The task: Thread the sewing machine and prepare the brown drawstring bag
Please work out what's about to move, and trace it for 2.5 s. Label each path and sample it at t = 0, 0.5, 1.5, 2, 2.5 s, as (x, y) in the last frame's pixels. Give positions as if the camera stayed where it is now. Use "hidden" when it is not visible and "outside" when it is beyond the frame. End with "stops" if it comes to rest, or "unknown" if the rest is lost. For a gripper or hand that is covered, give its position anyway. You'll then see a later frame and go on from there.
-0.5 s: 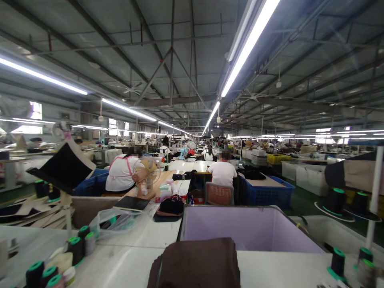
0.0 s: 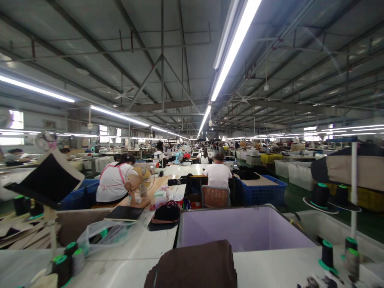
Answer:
brown fabric drawstring: hidden (147, 287) outside outside outside

